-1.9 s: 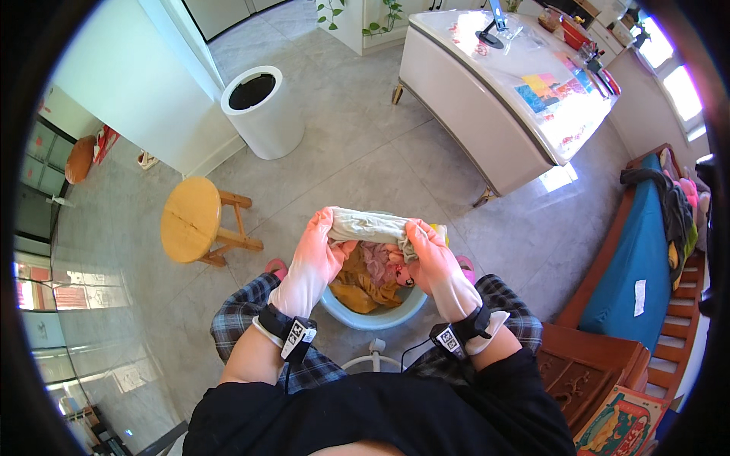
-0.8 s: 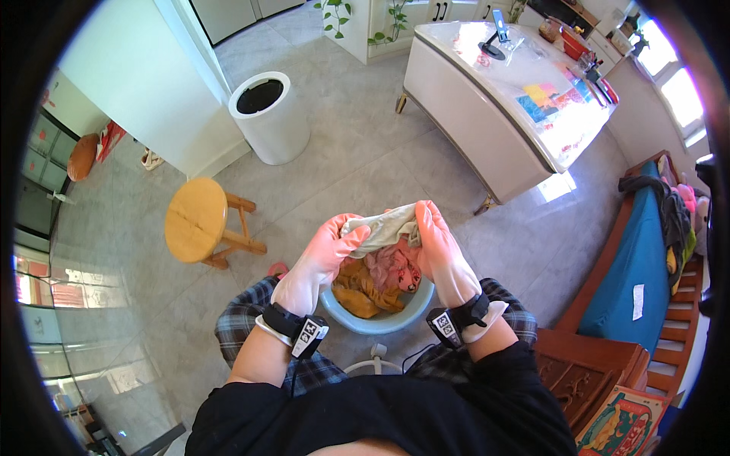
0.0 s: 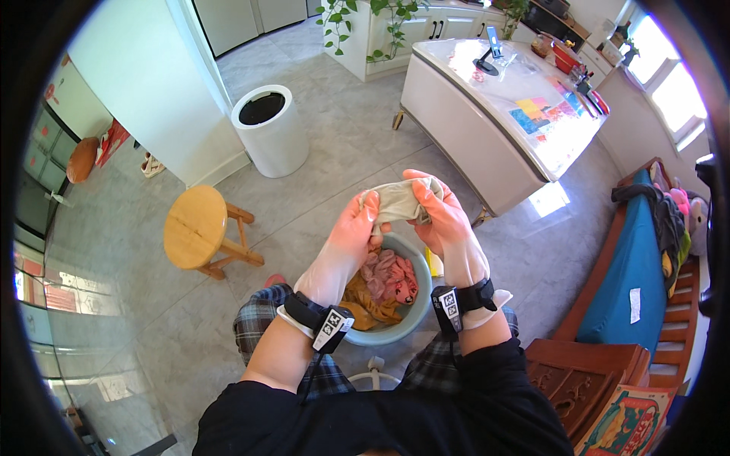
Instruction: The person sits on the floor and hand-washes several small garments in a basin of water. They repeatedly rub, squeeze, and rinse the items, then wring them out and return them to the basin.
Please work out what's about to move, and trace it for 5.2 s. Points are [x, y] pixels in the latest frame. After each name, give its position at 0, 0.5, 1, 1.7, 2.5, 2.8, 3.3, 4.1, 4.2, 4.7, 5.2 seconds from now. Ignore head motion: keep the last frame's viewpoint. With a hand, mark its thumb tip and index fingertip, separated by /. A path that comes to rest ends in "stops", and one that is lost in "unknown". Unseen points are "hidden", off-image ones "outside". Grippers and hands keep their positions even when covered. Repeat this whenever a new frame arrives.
pale green sock: [397, 201] [378, 218] [368, 230] [369, 259] [386, 257] [392, 262] [383, 234] [390, 239] [375, 233] hidden hidden
left hand: [373, 195]/[384, 199] [340, 188]/[362, 197] [357, 209]/[369, 225] [370, 231]/[385, 229] [378, 237]/[393, 242] [381, 234]/[391, 248] [346, 212]/[358, 215] [367, 222]/[374, 223] [364, 224]/[372, 226] [371, 232]/[387, 239] [369, 238]/[384, 242]
right hand: [422, 185]/[409, 176] [406, 211]/[388, 204] [361, 247]/[373, 255] [358, 236]/[366, 242] [380, 227]/[382, 235] [392, 223]/[393, 235] [417, 228]/[410, 230] [414, 216]/[406, 226] [379, 248]/[378, 258] [373, 223]/[371, 236] [368, 234]/[370, 246]

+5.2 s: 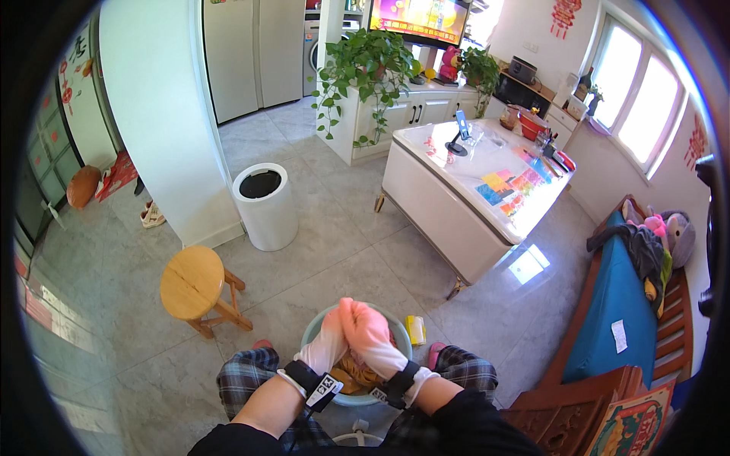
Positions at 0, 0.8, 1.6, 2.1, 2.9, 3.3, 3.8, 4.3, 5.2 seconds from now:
pale green sock: hidden [360, 307] [364, 306] [368, 315] [349, 359] [333, 361] [334, 352] [341, 344] [346, 338]
left hand: [350, 305]/[364, 308] [327, 277]/[338, 294] [336, 290]/[346, 290] [359, 298]/[361, 301] [347, 357]/[345, 355] [333, 357]/[332, 357] [332, 348]/[325, 345] [329, 339]/[337, 341] [330, 335]/[342, 337]
right hand: [350, 299]/[351, 311] [383, 294]/[378, 298] [396, 304]/[389, 306] [391, 304]/[384, 305] [355, 351]/[357, 351] [336, 354]/[337, 354] [339, 342]/[340, 342] [346, 332]/[347, 334] [351, 321]/[345, 330]

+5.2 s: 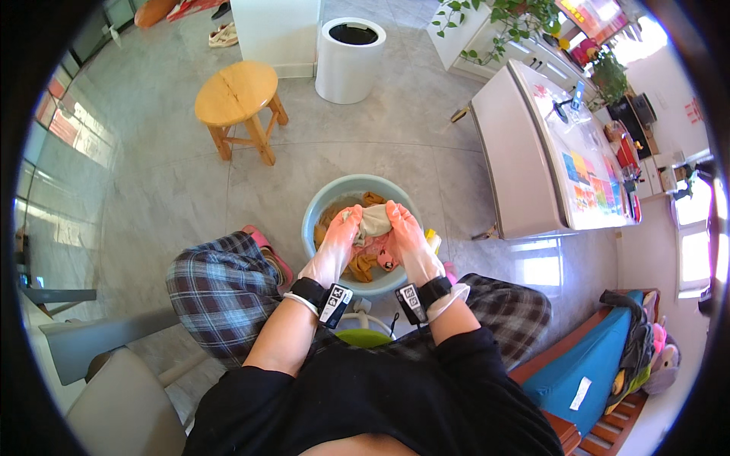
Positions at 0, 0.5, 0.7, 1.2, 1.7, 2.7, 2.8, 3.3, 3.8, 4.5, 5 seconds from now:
pale green sock: [373, 220] [365, 234] [363, 238] [350, 236] [347, 248] [367, 239] [369, 238] [371, 236] [373, 234] [374, 226] hidden
left hand: [359, 208]/[369, 217] [353, 229]/[364, 241] [353, 223]/[360, 231] [340, 230]/[328, 222] [337, 252]/[328, 245] [353, 213]/[367, 217] [355, 213]/[370, 219] [363, 220]/[371, 230] [367, 209]/[379, 226] [362, 208]/[372, 212] [364, 211]/[380, 217]
right hand: [388, 205]/[376, 211] [355, 229]/[355, 241] [372, 221]/[372, 235] [365, 240]/[370, 239] [358, 250]/[366, 249] [364, 210]/[362, 221] [370, 207]/[366, 222] [364, 214]/[362, 229] [379, 206]/[375, 218] [377, 213]/[369, 219] [368, 203]/[367, 220]

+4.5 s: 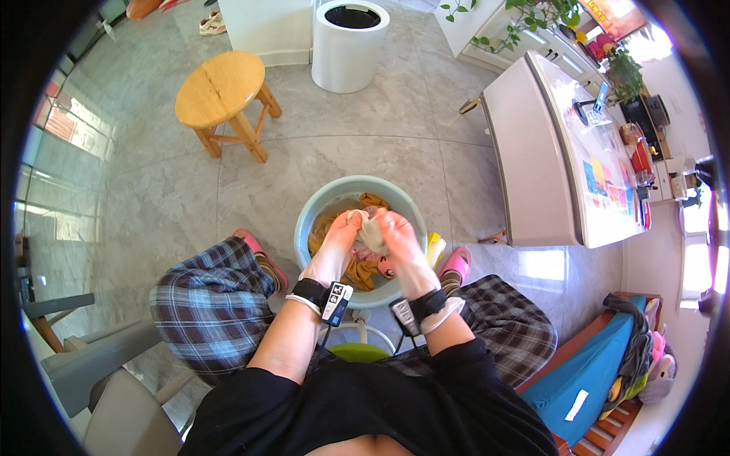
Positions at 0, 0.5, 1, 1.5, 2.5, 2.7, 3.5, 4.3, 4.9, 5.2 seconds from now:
left hand: [359, 213]/[370, 216] [360, 216]/[378, 223] [364, 222]/[379, 230] [371, 224]/[384, 235] [364, 223]/[378, 233] [368, 224]/[381, 236] [371, 225]/[386, 234] [364, 224]/[378, 232] [341, 198]/[363, 203] [328, 195]/[350, 198]
right hand: [374, 219]/[366, 226] [364, 210]/[364, 226] [366, 217]/[366, 234] [369, 214]/[369, 227] [370, 217]/[372, 234] [371, 222]/[369, 237] [374, 217]/[375, 232] [367, 227]/[365, 243] [410, 213]/[397, 215] [415, 211]/[398, 213]

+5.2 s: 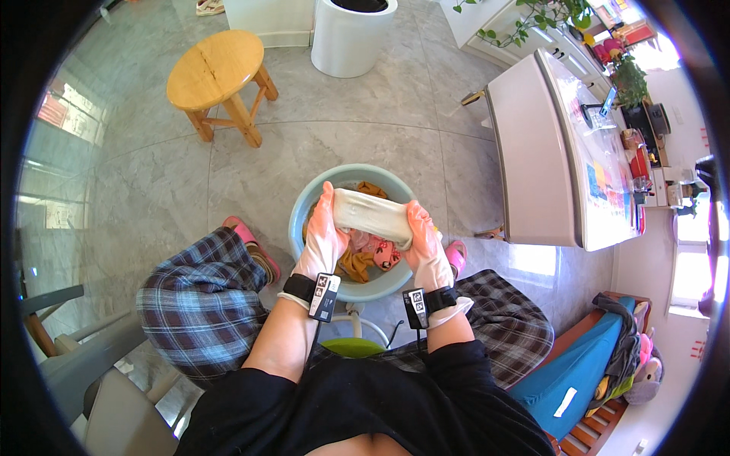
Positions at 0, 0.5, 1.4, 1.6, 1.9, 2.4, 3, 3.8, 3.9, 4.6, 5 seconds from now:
pale green sock: [372, 215] [363, 229] [348, 237] [349, 223] [353, 223] [347, 243] [348, 237] [375, 213] [377, 210] [387, 191] hidden
left hand: [325, 184]/[348, 187] [341, 211]/[352, 215] [332, 232]/[329, 219] [340, 223]/[348, 211] [344, 219]/[360, 208] [333, 240]/[333, 228] [341, 240]/[333, 242] [367, 195]/[379, 195] [366, 192]/[381, 195] [366, 177]/[384, 193] [348, 167]/[367, 175]
right hand: [416, 204]/[398, 205] [378, 225]/[375, 228] [378, 237]/[387, 220] [363, 241]/[370, 223] [376, 224]/[376, 206] [353, 245]/[360, 245] [352, 243]/[359, 246] [385, 204]/[383, 199] [387, 202]/[384, 198] [385, 182]/[389, 190] [365, 178]/[360, 186]

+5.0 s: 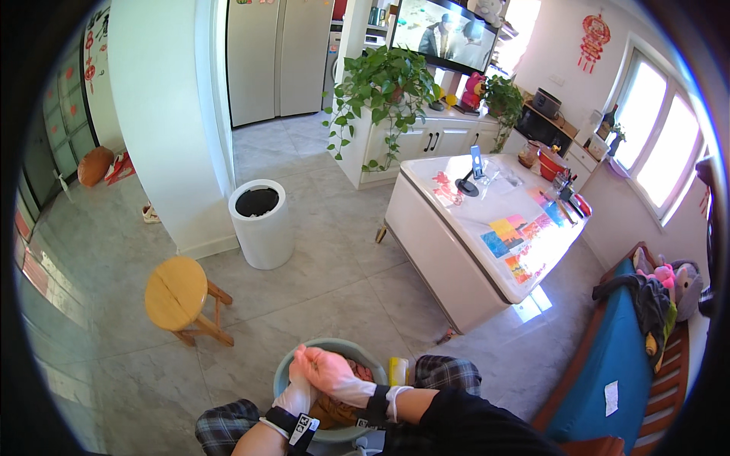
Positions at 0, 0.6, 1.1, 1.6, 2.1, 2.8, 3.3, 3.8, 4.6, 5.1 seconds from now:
pale green sock: hidden hidden hidden [317, 370] hidden hidden [324, 367] [318, 351] [328, 347] [328, 347]
left hand: [296, 345]/[313, 345] [307, 351]/[323, 354] [311, 351]/[324, 354] [311, 355]/[325, 360] [313, 351]/[325, 356] [315, 355]/[328, 359] [315, 349]/[329, 355] [302, 328]/[312, 338] [317, 354]/[313, 339] [321, 362]/[323, 350]
right hand: [302, 353]/[305, 358] [310, 349]/[316, 358] [312, 353]/[319, 359] [314, 354]/[321, 360] [314, 353]/[321, 358] [315, 358]/[324, 363] [320, 344]/[322, 349] [331, 359]/[314, 355] [340, 338]/[330, 340] [330, 334]/[329, 329]

